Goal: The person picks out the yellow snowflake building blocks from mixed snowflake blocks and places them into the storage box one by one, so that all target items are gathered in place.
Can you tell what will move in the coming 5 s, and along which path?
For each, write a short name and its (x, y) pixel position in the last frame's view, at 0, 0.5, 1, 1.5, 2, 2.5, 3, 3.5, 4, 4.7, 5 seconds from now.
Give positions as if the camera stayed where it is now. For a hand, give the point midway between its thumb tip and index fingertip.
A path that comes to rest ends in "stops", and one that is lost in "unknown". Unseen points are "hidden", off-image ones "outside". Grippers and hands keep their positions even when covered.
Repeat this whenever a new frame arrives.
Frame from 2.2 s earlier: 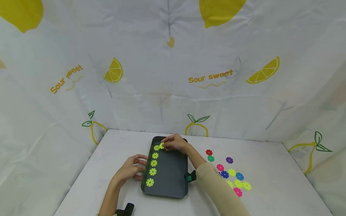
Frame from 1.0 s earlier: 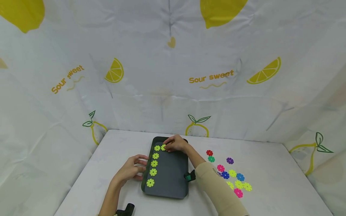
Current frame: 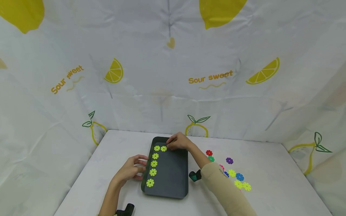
right hand: (171, 145) (177, 140) (188, 141) (205, 149) (225, 162) (237, 170) (235, 174) stops

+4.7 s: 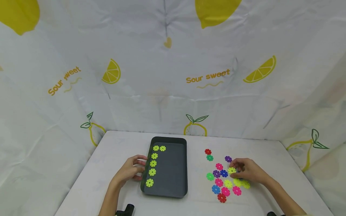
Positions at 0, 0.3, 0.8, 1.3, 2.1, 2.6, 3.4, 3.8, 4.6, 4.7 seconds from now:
yellow snowflake block: (232, 171) (232, 168) (223, 158) (209, 152) (184, 146) (169, 146) (159, 147) (159, 152) (161, 154) (161, 154)
right hand: (235, 174) (235, 172) (226, 161) (214, 154) (187, 148) (172, 149) (162, 150) (163, 153) (164, 155) (164, 156)

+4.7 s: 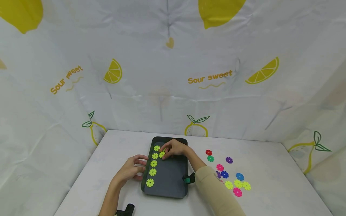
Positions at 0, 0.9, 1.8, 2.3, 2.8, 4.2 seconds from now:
right hand: (165, 156) (165, 156) (169, 149) (179, 148) (199, 153) (249, 186)

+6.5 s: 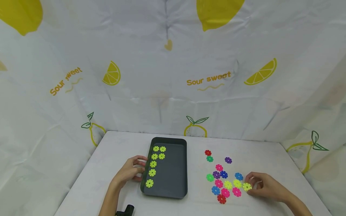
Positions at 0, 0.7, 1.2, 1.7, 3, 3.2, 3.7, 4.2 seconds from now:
yellow snowflake block: (247, 187) (234, 170) (210, 159) (189, 155) (156, 154) (156, 155) (160, 161) (162, 162)
right hand: (251, 188) (239, 172) (215, 161) (195, 157) (160, 154) (161, 156) (164, 161) (165, 162)

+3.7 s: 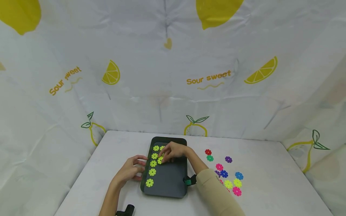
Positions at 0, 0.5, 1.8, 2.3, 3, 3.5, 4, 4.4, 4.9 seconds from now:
right hand: (164, 160) (165, 162) (170, 157) (185, 154) (212, 161) (231, 171) (241, 181) (242, 184) (241, 184)

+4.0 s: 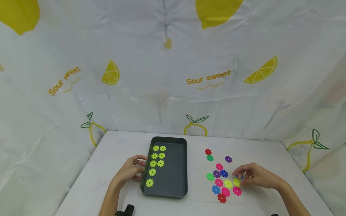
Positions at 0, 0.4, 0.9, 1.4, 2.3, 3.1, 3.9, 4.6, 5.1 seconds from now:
yellow snowflake block: (237, 182) (237, 182) (237, 183) (238, 183) (240, 183) (220, 165) (189, 158) (165, 155) (157, 159)
right hand: (241, 181) (241, 184) (241, 183) (242, 184) (246, 185) (226, 168) (195, 159) (171, 157) (162, 160)

